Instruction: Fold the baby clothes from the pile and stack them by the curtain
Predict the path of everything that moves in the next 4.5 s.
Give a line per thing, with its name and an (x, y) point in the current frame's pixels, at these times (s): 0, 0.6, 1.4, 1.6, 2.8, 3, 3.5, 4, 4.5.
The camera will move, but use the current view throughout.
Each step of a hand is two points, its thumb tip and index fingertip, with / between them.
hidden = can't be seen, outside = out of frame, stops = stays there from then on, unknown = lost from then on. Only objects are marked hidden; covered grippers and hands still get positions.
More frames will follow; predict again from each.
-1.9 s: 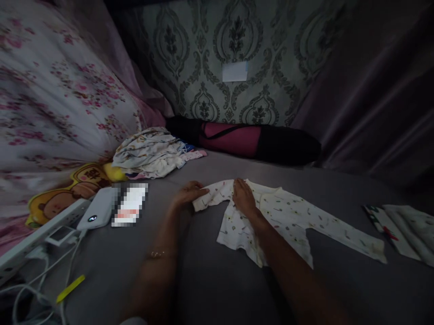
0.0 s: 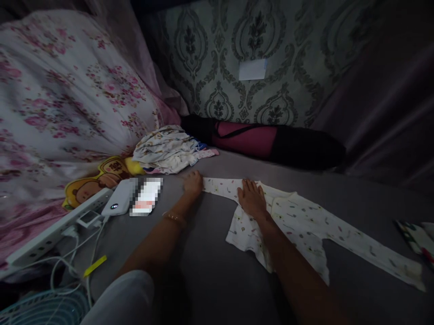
right hand: (239, 190)/(244, 181) (240, 198)/(241, 183) (242, 190)/(243, 181) (242, 190)/(243, 181) (324, 282)/(328, 294) (331, 281)/(333, 284) (334, 291)/(325, 275) (328, 275)/(319, 272) (286, 254)/(282, 231)

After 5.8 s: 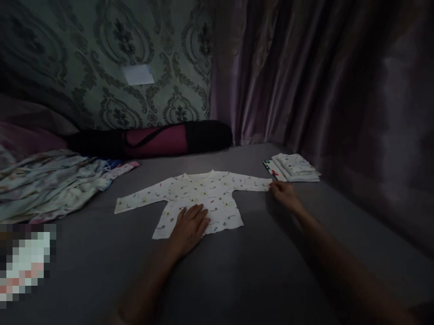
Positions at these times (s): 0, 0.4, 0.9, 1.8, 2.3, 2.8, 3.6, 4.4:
left hand: (208, 220)/(210, 213) (222, 184)/(225, 180) (230, 180)/(228, 174) (233, 183)/(233, 180) (195, 168)/(198, 172) (197, 176)/(195, 176) (192, 178)/(190, 172) (193, 184)/(196, 179)
right hand: (270, 187)/(268, 187) (267, 181)/(270, 184) (271, 168)/(269, 169) unknown

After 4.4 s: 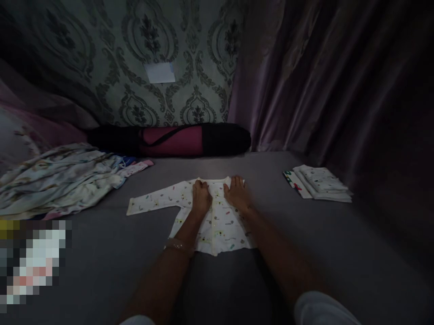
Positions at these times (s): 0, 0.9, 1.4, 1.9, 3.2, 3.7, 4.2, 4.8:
left hand: (206, 191)/(209, 186) (151, 191)/(151, 185) (137, 201)/(131, 203) (136, 201)/(135, 201) (202, 178)/(206, 176) unknown
right hand: (226, 185)/(234, 177) (226, 177)/(229, 175) (185, 193)/(187, 183) (179, 194)/(184, 183) (227, 176)/(220, 182) (227, 186)/(222, 183) (232, 190)/(226, 188) (213, 197)/(212, 185)

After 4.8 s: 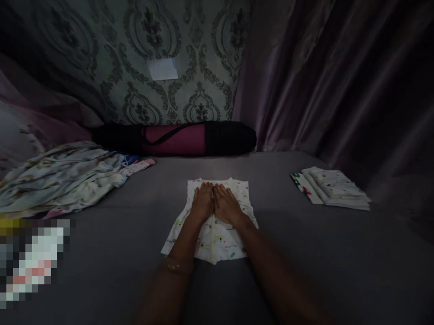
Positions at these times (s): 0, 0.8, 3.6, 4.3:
left hand: (211, 197)/(212, 184) (210, 194)/(199, 186) (184, 193)/(184, 195) (211, 275)/(210, 251)
right hand: (215, 199)/(214, 186) (226, 195)/(234, 186) (229, 224)/(226, 208) (227, 305)/(220, 267)

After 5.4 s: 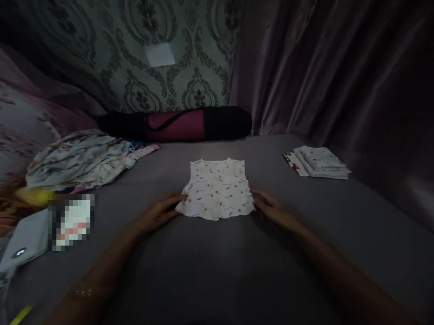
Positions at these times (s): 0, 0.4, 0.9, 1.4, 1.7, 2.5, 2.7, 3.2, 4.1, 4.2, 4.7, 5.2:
white patterned long-sleeved baby shirt: (217, 189) (217, 189) (217, 184) (218, 171) stops
left hand: (180, 210)/(188, 198) (179, 207)/(189, 204) (187, 190)/(193, 190) (198, 158)/(196, 165) (196, 163)/(193, 164) (189, 166)/(186, 165) (201, 164)/(202, 162) (212, 171)/(206, 163) (194, 174)/(191, 170) stops
right hand: (255, 202)/(249, 195) (260, 209)/(244, 199) (248, 190)/(242, 191) (242, 159)/(242, 164) (243, 163)/(242, 164) (247, 162)/(248, 164) (237, 162)/(235, 160) (219, 171)/(219, 163) (231, 161)/(231, 155) (231, 166)/(231, 159) (223, 162)/(223, 155) (214, 170)/(213, 163)

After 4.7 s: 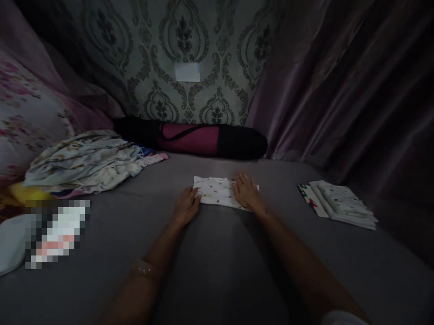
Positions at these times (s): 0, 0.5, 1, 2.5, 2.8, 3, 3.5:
left hand: (198, 196)/(197, 189) (197, 196)/(198, 189) (194, 194)/(196, 188) (189, 191)/(188, 189) (197, 193)/(190, 197) (201, 195)/(192, 199) (200, 197)/(196, 196)
right hand: (233, 186)/(234, 177) (222, 192)/(222, 184) (207, 191)/(210, 181) (234, 182)/(233, 175) (265, 199)/(264, 204) (257, 201)/(257, 205) (253, 209)/(257, 214)

